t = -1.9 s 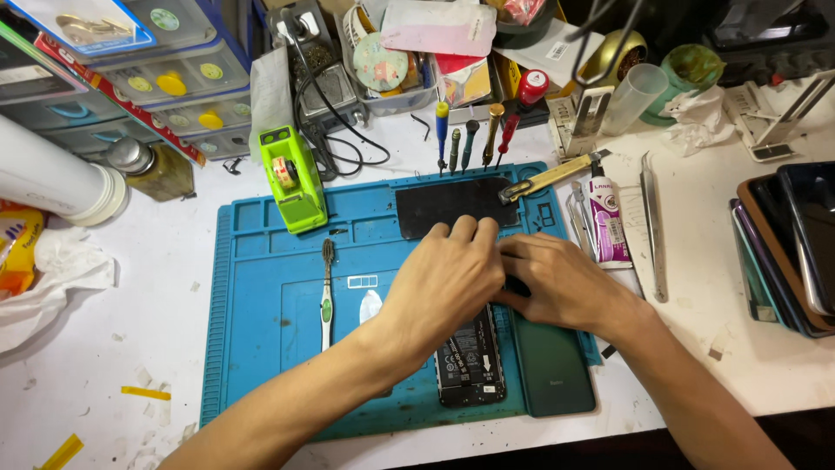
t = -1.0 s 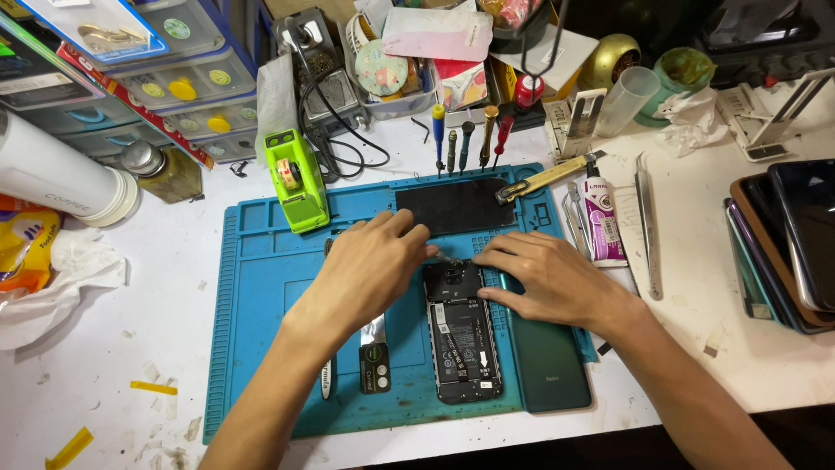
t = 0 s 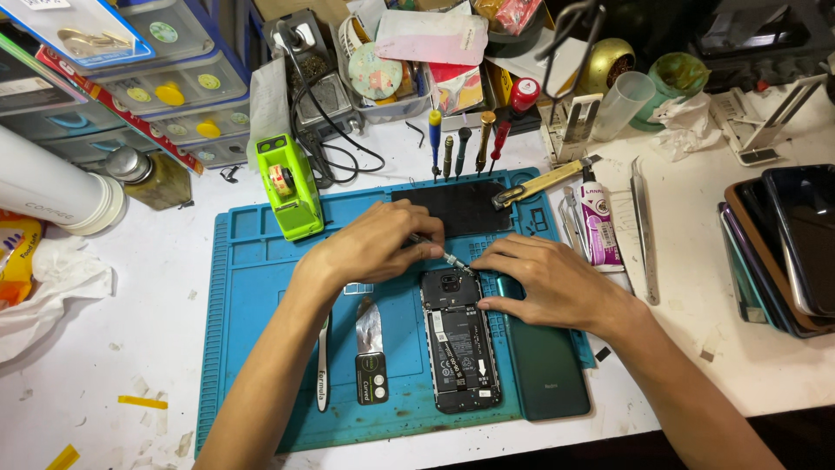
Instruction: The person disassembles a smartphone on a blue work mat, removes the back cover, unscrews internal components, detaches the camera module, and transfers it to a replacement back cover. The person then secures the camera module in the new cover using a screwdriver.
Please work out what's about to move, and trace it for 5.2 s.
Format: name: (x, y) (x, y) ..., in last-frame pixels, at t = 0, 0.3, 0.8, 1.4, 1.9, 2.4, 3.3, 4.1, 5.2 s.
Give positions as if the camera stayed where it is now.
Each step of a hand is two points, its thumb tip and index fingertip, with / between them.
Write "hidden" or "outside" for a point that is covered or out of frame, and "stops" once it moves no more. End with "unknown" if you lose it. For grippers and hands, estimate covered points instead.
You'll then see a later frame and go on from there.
left hand: (445, 251)/(433, 258) (443, 256)/(435, 263) (444, 254)/(439, 260) (454, 253)/(443, 261) (460, 260)/(459, 262) (471, 267)/(479, 264) (480, 293)/(488, 263) (480, 284)/(499, 260) (476, 289)/(496, 242)
right hand: (482, 304)/(482, 273) (481, 305)/(481, 273) (481, 304)/(481, 273) (483, 307)/(486, 274) (483, 306)/(487, 271) (486, 305)/(495, 276) (491, 299)/(499, 275) (485, 329)/(484, 270) (487, 313)/(491, 274)

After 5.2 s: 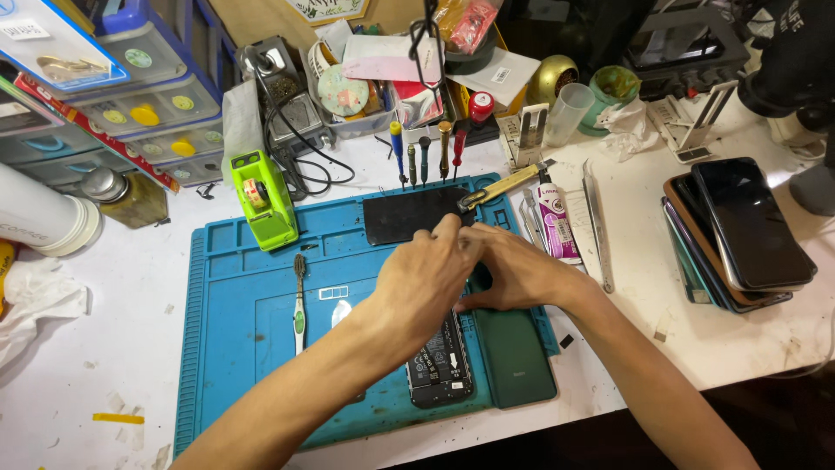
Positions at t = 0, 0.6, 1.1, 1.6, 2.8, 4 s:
left hand: (444, 285)/(458, 239) (417, 257)/(413, 266) (408, 271)/(404, 269) (404, 277)/(402, 286) (456, 284)/(463, 291) (438, 284)/(442, 278)
right hand: (455, 306)/(457, 270) (456, 293)/(456, 273) (464, 280)/(452, 267) (465, 283)/(451, 269) (470, 281)/(456, 267) (466, 294)/(458, 274)

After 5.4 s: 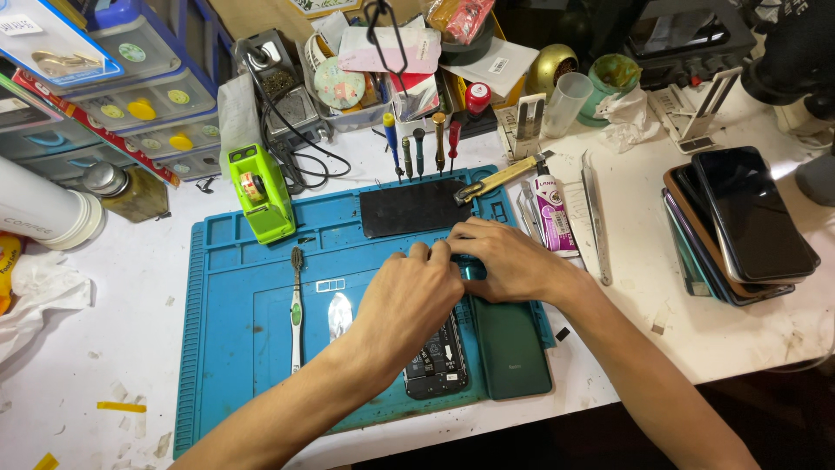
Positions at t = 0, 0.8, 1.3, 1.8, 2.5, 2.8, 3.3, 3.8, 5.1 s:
teal and silver precision screwdriver: hidden hidden hidden (405, 293) (338, 271) (352, 290) hidden hidden (354, 295)
black plastic motherboard cover: (420, 279) (420, 279) (420, 279) (420, 279) (420, 279) (420, 279) (417, 279) (409, 266) hidden
left hand: (430, 280)/(432, 274) (436, 282)/(440, 274) (400, 265)/(389, 277) (407, 283)/(401, 287) (344, 271)/(334, 278) (366, 285)/(347, 297) (400, 297)/(387, 275) (383, 268)/(382, 271) (329, 261)/(329, 257)
right hand: (462, 281)/(447, 262) (472, 285)/(459, 268) (454, 288)/(444, 264) (453, 284)/(442, 262) (440, 292)/(435, 263) (436, 294)/(421, 272) (433, 294)/(429, 276) (442, 263)/(435, 244) (481, 357)/(501, 243)

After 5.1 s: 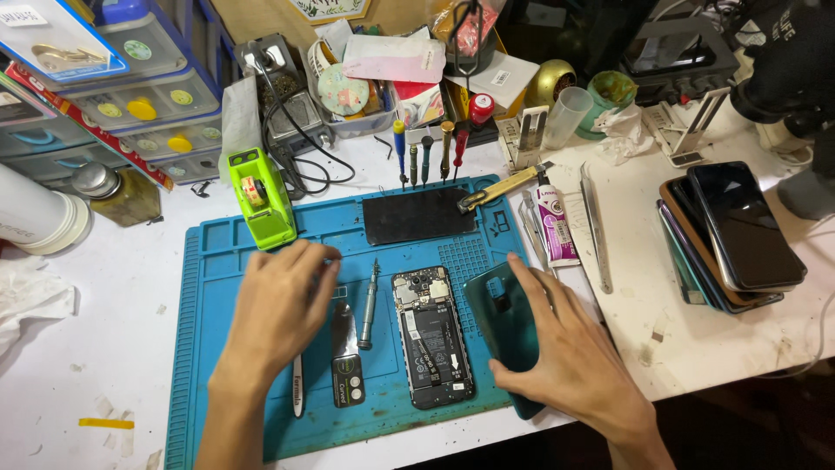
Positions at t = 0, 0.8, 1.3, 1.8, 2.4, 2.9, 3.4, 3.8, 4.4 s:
green phone back cover: (509, 337) (470, 361) (442, 344) (440, 359) (431, 354) (410, 350) (396, 347) stops
left hand: (337, 268)/(336, 264) (449, 331)/(449, 321) (414, 293)/(412, 292) (406, 297)/(414, 296) (460, 343)/(440, 266) (437, 338)/(422, 263) (413, 331)/(427, 264) (407, 315)/(418, 268) (416, 311)/(420, 267)
right hand: (491, 366)/(511, 251) (469, 375)/(467, 270) (441, 360)/(474, 265) (446, 332)/(429, 313) (450, 320)/(444, 318) (437, 310)/(434, 318) (431, 309)/(432, 314) (423, 293)/(425, 296) (428, 298)/(434, 293)

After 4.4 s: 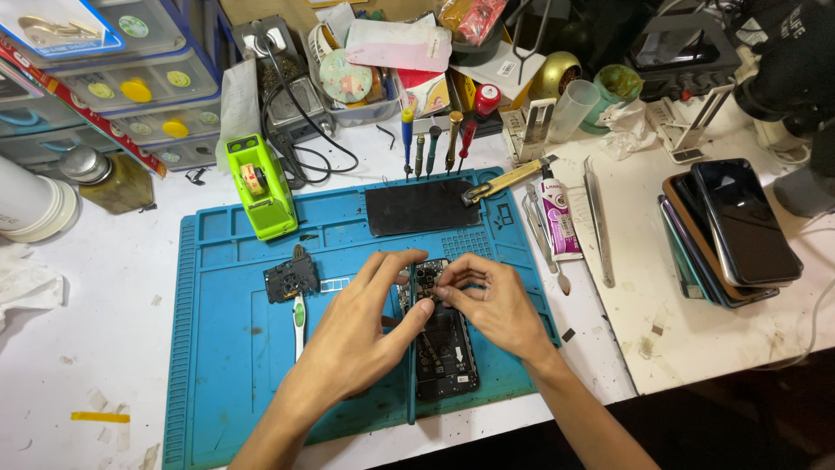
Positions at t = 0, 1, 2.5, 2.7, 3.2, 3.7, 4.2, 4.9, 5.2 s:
green phone back cover: (408, 343) (398, 359) (412, 341) (416, 348) (433, 340) (438, 342) stops
left hand: (428, 304)/(430, 259) (398, 287)/(400, 271) (382, 289)/(403, 279) (398, 283)/(404, 272) (379, 289)/(405, 275) stops
right hand: (434, 290)/(440, 286) (435, 307)/(432, 305) (436, 305)/(430, 304) (438, 300)/(429, 302) (437, 308)/(431, 298) (444, 314)/(432, 303) (455, 325)/(434, 299) (454, 296)/(431, 299) (454, 286)/(432, 296)

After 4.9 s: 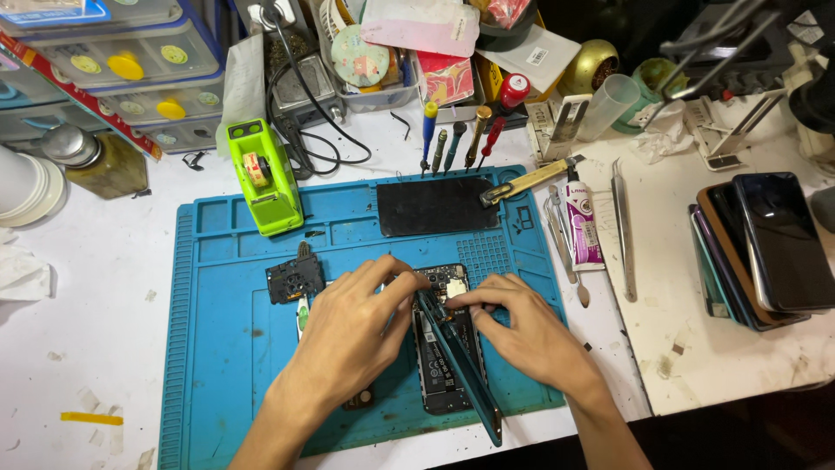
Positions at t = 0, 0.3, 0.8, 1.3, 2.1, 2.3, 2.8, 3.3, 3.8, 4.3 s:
green phone back cover: (459, 364) (460, 365) (458, 365) (457, 365) (461, 366) (463, 364) (460, 366) (462, 366) (477, 346) (481, 354)
left hand: (404, 297)/(422, 286) (401, 299)/(419, 288) (398, 304)/(415, 290) (396, 304)/(414, 292) (398, 304)/(420, 290) (393, 302)/(421, 286) (396, 302)/(422, 290) (396, 302)/(421, 287) (427, 288)/(437, 277) (425, 293)/(432, 285)
right hand: (472, 307)/(447, 308) (473, 296)/(448, 305) (456, 311)/(444, 303) (455, 309)/(447, 304) (459, 312)/(451, 304) (458, 311)/(450, 301) (456, 312)/(448, 308) (457, 312)/(450, 302) (477, 334)/(453, 307) (468, 342)/(447, 309)

